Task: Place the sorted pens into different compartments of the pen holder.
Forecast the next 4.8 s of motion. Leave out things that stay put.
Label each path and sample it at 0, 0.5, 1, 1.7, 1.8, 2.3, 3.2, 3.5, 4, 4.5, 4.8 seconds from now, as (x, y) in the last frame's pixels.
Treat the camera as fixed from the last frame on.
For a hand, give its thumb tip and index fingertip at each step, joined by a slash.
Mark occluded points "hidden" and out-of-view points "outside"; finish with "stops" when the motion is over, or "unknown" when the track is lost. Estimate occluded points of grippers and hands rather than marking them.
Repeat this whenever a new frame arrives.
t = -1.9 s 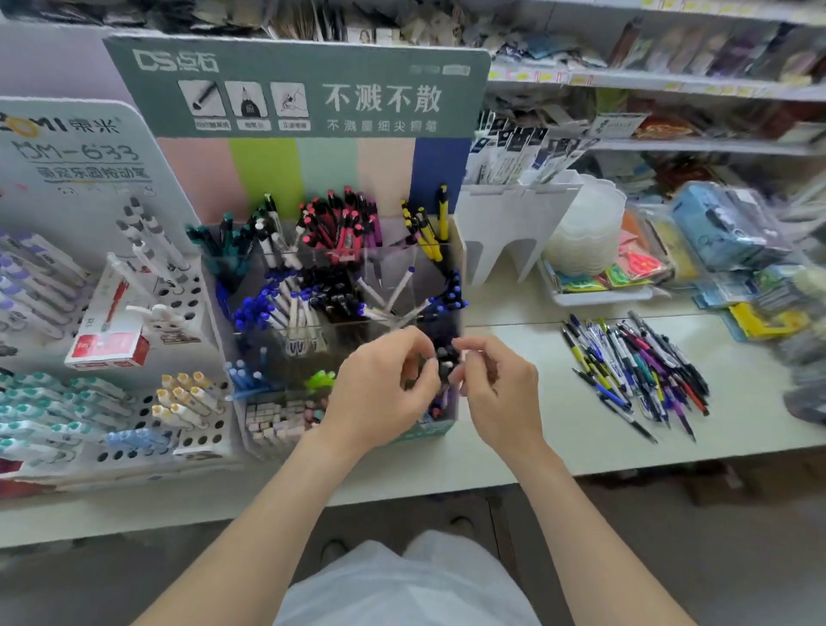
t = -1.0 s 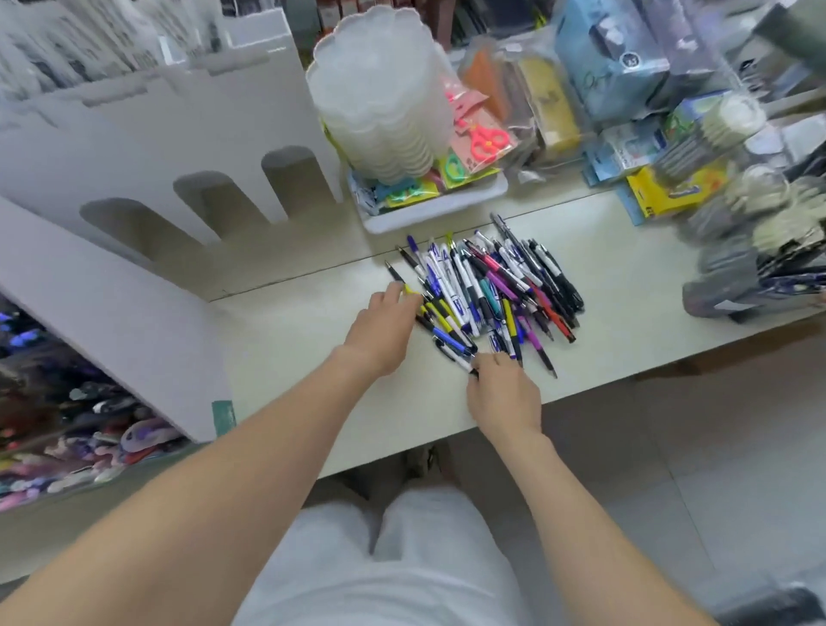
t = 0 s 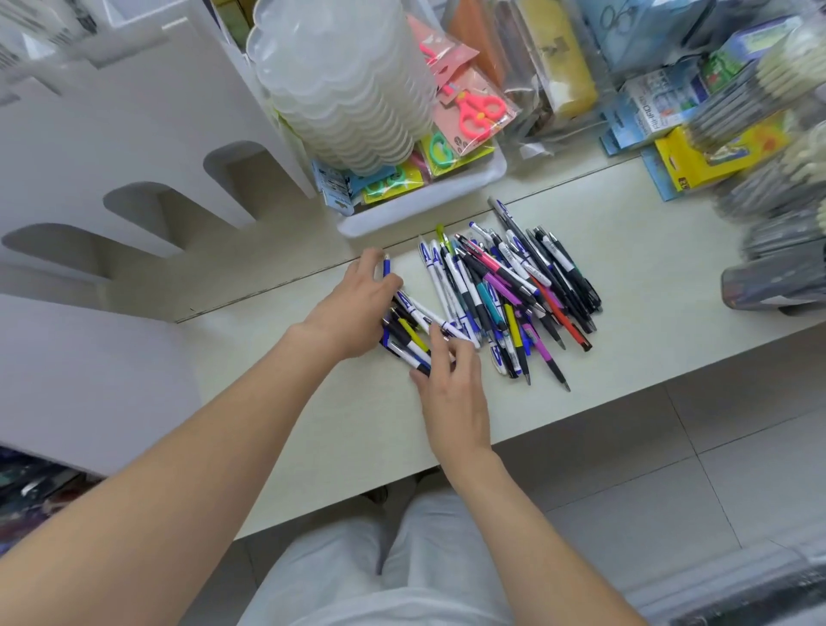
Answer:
bunch of assorted pens: (410, 333) (392, 324) (371, 323) (368, 339) (357, 334) (261, 380) (197, 360) (143, 386) (171, 442) (96, 388) (94, 411)
blue pen with black grip: hidden hidden hidden hidden hidden hidden (331, 412) (372, 357) (280, 376) (265, 338) (254, 333)
blue pen with silver tip: hidden hidden hidden hidden hidden (259, 284) (156, 271) (146, 285) (190, 303) (93, 285) (90, 299)
left hand: (368, 319)/(390, 289) (372, 343)/(371, 279) (339, 337)/(338, 304) (332, 342)/(343, 350) (342, 309)/(365, 338) (343, 344)/(363, 343) (247, 293)/(247, 299) (248, 305)/(239, 326) (262, 315)/(319, 317) (253, 320)/(201, 284) (261, 330)/(221, 306)
right hand: (422, 370)/(442, 328) (411, 356)/(424, 310) (388, 348)/(408, 304) (406, 368)/(405, 353) (373, 356)/(383, 341) (301, 397)/(349, 245) (321, 296)/(295, 322) (363, 306)/(329, 313) (245, 283)/(243, 243) (273, 337)/(216, 334) (272, 348)/(206, 347)

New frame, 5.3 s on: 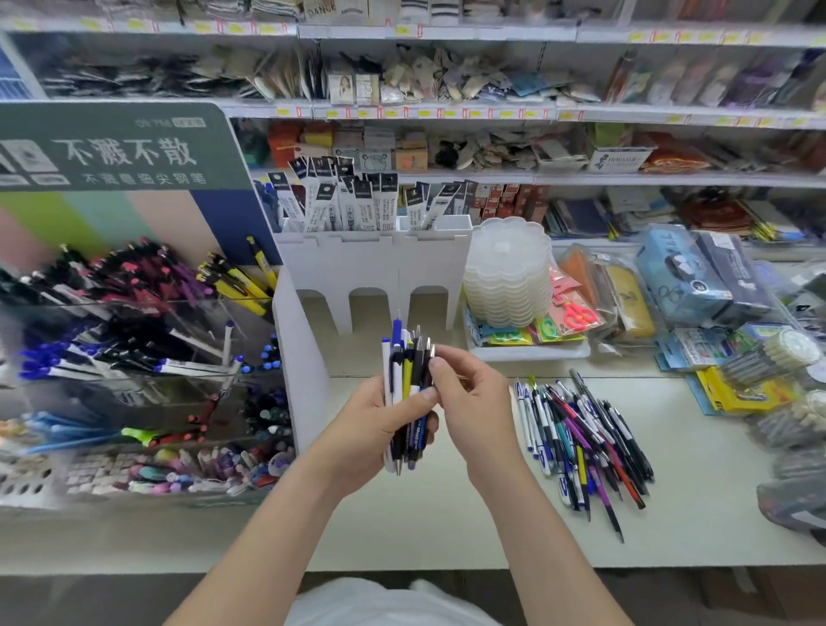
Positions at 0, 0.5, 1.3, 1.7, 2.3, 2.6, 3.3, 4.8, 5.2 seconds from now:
bunch of assorted pens: (404, 394) (230, 435) (144, 471) (149, 470) (152, 458) (128, 409) (150, 356) (143, 388) (123, 386)
blue pen with black grip: (419, 413) (243, 467) (135, 531) hidden hidden hidden hidden (170, 394) (159, 384)
yellow and black pens: hidden (280, 417) (145, 456) (147, 454) (234, 407) (194, 429) (235, 289) (196, 287) (196, 287)
blue pen with silver tip: (396, 346) (236, 370) (167, 412) (167, 406) (166, 406) (125, 362) (129, 319) (104, 352) (83, 350)
left hand: (436, 393)/(436, 394) (258, 446)/(289, 422) (178, 475)/(191, 484) (178, 466)/(181, 477) (177, 458)/(188, 476) (153, 402)/(172, 421) (169, 347)/(196, 366) (159, 378)/(180, 357) (140, 373)/(165, 353)
right hand: (435, 363)/(424, 350) (312, 373)/(307, 377) (197, 416)/(204, 424) (290, 355)/(278, 357) (246, 387)/(250, 395) (216, 429)/(191, 438) (277, 293)/(280, 279) (224, 297)/(223, 280) (148, 402)/(156, 394)

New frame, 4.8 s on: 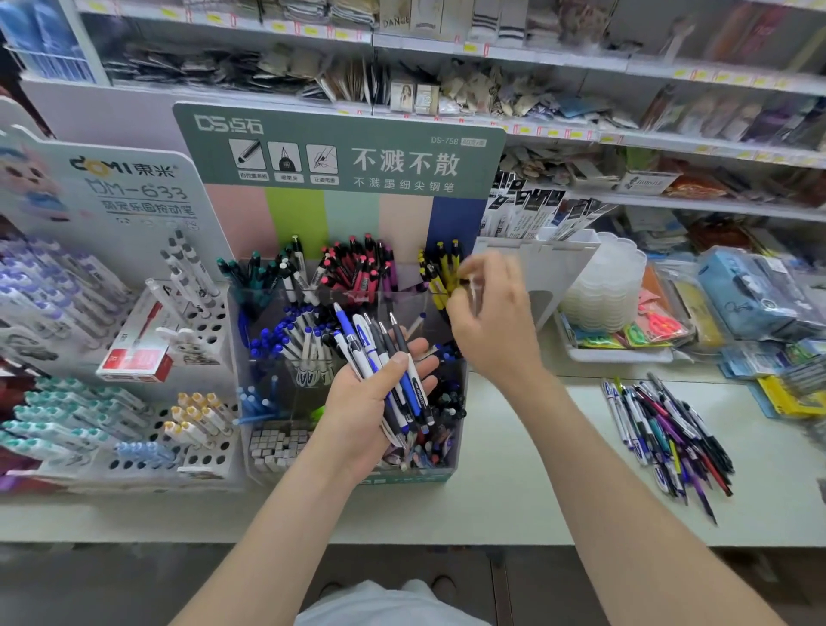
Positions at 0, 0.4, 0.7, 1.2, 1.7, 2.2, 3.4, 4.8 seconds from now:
bunch of assorted pens: (383, 368) (361, 365) (356, 371) (339, 365) (277, 338) (267, 311) (266, 354) (360, 401)
blue pen with black grip: (408, 374) (392, 365) (384, 369) (371, 375) (305, 355) (288, 327) (293, 369) hidden
white pens with black grips: hidden (398, 357) (388, 355) (385, 351) (352, 324) (330, 257) (298, 274) (298, 274)
white pen with blue tip: hidden hidden hidden hidden hidden hidden (268, 332) (382, 377)
blue pen with silver tip: (350, 334) (328, 332) (326, 340) (311, 326) (241, 305) (238, 274) (241, 325) (369, 342)
black and white pen: hidden hidden hidden hidden hidden hidden (275, 380) (347, 397)
left hand: (402, 359)/(410, 342) (380, 355)/(391, 338) (380, 355)/(404, 347) (361, 365)/(378, 337) (287, 320)/(305, 305) (278, 300)/(282, 282) (300, 343)/(305, 336) (386, 378)/(405, 388)
right hand: (462, 292)/(460, 277) (405, 380)/(402, 373) (403, 378)/(403, 365) (412, 372)/(405, 366) (393, 339)/(379, 328) (351, 250)/(348, 262) (294, 418)/(293, 398) (370, 340)/(361, 343)

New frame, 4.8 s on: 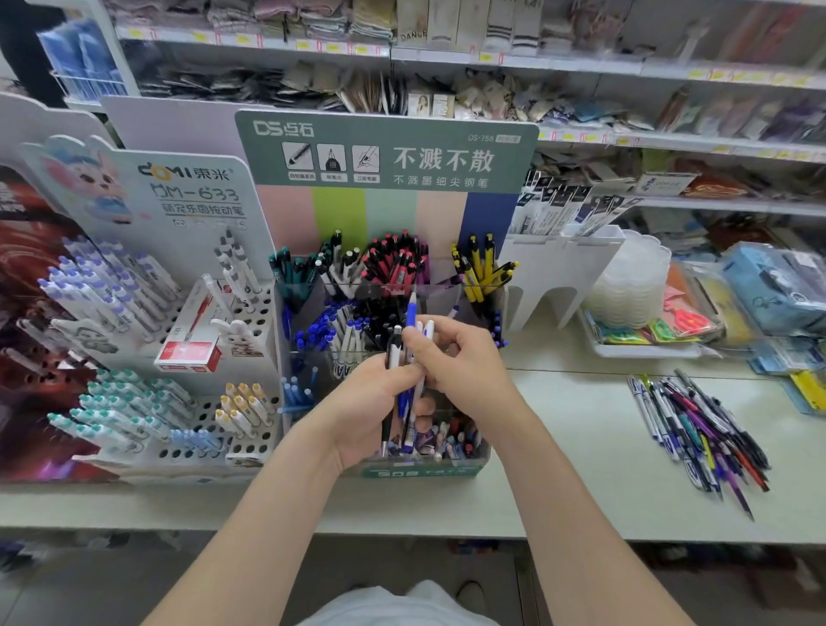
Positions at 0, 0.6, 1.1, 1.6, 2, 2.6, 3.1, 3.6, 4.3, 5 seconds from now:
bunch of assorted pens: (403, 385) (385, 367) (375, 362) (366, 356) (389, 358) (403, 361) hidden hidden hidden hidden
blue pen with black grip: hidden hidden (391, 374) (398, 359) (447, 358) (466, 336) hidden hidden hidden hidden
white pen with blue tip: (423, 361) (485, 276) (434, 335) hidden hidden hidden hidden hidden hidden hidden
blue pen with silver tip: (410, 329) (393, 332) (372, 328) (361, 325) (387, 332) (413, 338) (374, 303) (298, 334) hidden hidden
black and white pen: (391, 381) (378, 358) (361, 348) (352, 350) (377, 358) (387, 355) (291, 353) (258, 355) (317, 325) (355, 267)
left hand: (427, 363)/(445, 372) (400, 355)/(422, 358) (390, 350)/(408, 342) (386, 347)/(405, 335) (411, 357)/(431, 350) (424, 351)/(444, 364) (310, 343)/(333, 345) (281, 342)/(282, 340) (301, 345)/(299, 344) (314, 322)/(302, 301)
right hand: (413, 327)/(403, 330) (481, 270)/(473, 291) (471, 329)/(457, 319) (452, 340)/(446, 328) (478, 363)/(468, 354) (480, 328)/(467, 328) (391, 302)/(377, 301) (309, 317)/(285, 290) (334, 289)/(323, 292) (364, 267)/(362, 254)

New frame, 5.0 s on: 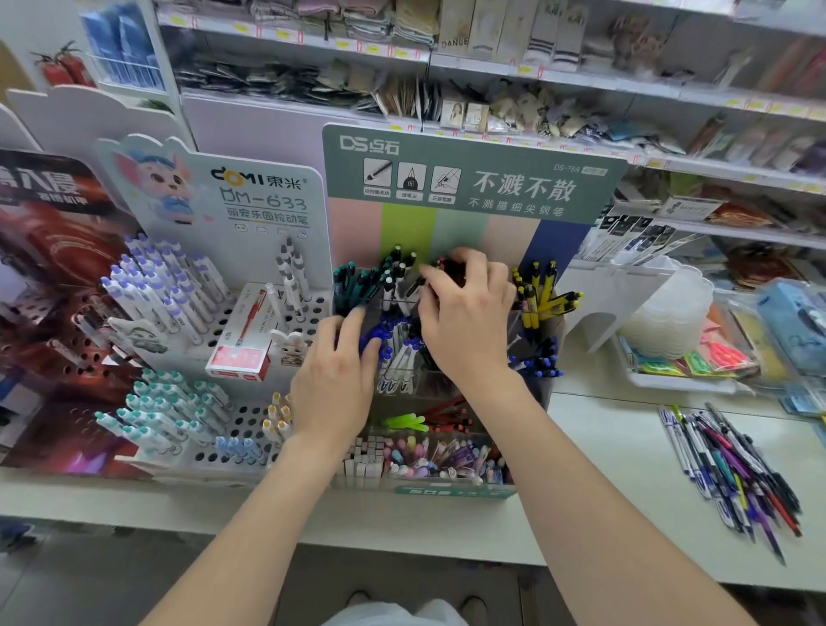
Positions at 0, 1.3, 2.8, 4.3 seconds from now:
bunch of blue and white pens: hidden (721, 448) (687, 453) (729, 435)
left hand: (373, 339)/(360, 316) (694, 464)/(693, 437) (662, 451)/(672, 422) (775, 438)/(757, 443)
right hand: (429, 287)/(425, 274) (754, 511)/(765, 511) (675, 475)/(713, 461) (714, 453)/(735, 409)

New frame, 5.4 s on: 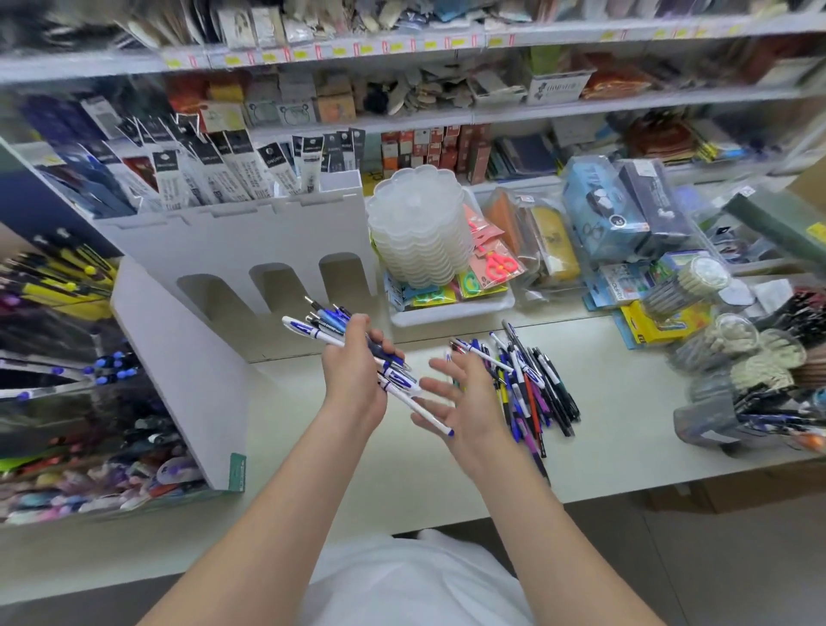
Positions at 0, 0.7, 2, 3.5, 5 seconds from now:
bunch of blue and white pens: (359, 346) (360, 352) outside (62, 451) outside
white pens with blue markings: (394, 387) (343, 343) (6, 469) (134, 332) outside
left hand: (370, 321)/(373, 331) (384, 373)/(377, 370) outside/(70, 484) (82, 449)/(104, 450) outside
right hand: (444, 360)/(424, 369) (410, 366)/(411, 355) (30, 473)/(15, 473) (184, 311)/(187, 300) outside

